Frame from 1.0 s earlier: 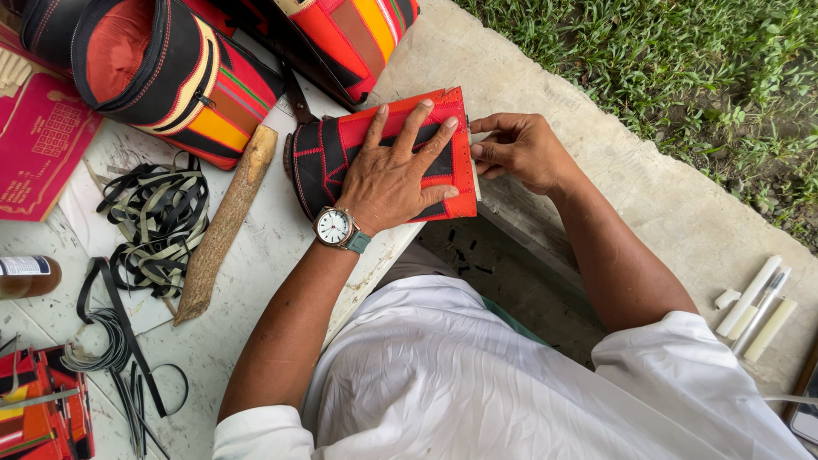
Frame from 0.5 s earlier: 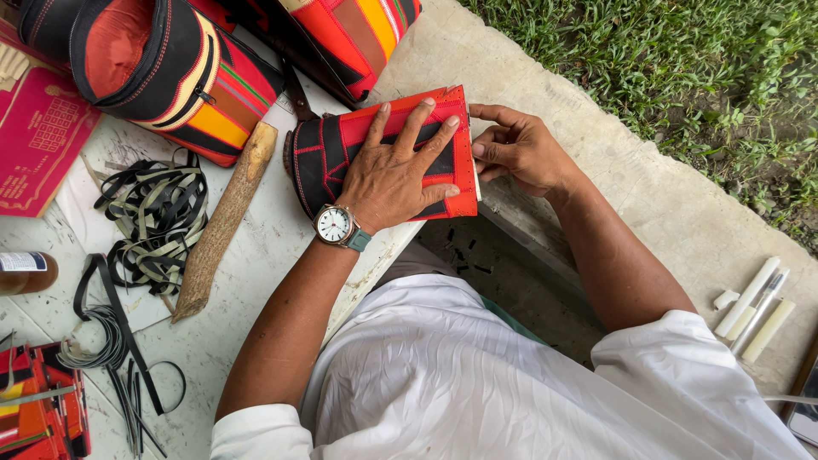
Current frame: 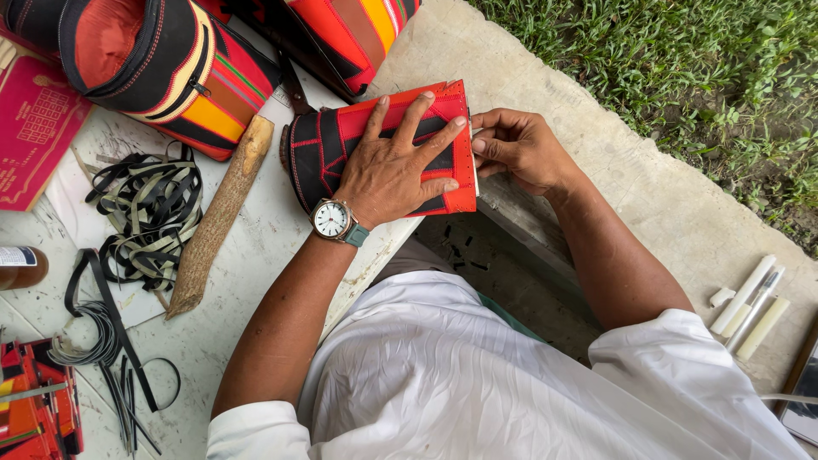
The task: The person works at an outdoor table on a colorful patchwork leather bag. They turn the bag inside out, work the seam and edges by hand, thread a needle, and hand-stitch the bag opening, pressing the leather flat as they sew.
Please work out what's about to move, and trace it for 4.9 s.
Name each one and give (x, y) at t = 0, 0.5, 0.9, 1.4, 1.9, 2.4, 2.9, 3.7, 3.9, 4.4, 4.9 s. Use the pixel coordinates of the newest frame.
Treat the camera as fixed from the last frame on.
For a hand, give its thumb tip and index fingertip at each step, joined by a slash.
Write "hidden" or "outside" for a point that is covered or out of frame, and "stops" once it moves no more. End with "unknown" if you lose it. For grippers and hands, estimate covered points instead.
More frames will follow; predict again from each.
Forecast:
right hand: (478, 141)/(468, 126) (480, 153)/(470, 131) (481, 150)/(473, 133) (478, 152)/(467, 113) (477, 152)/(466, 109) (478, 153)/(466, 107) (478, 157)/(466, 110) (480, 157)/(470, 134) (481, 157)/(470, 132) (484, 167)/(473, 150) (484, 169)/(475, 152)

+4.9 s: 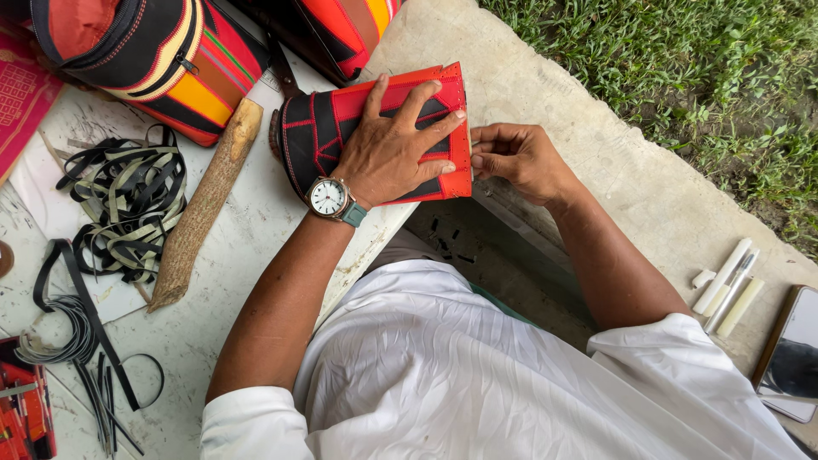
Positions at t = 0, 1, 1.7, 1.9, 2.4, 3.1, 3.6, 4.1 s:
left hand: (449, 170)/(459, 117) (439, 208)/(465, 140) (438, 207)/(464, 142) (437, 207)/(464, 141) (439, 206)/(465, 140) (438, 207)/(464, 139) (441, 198)/(466, 146) (443, 197)/(463, 150)
right hand: (477, 157)/(468, 141) (479, 170)/(468, 158) (479, 167)/(467, 155) (478, 166)/(467, 154) (482, 169)/(466, 156) (479, 173)/(467, 157) (487, 178)/(479, 163) (483, 173)/(476, 169)

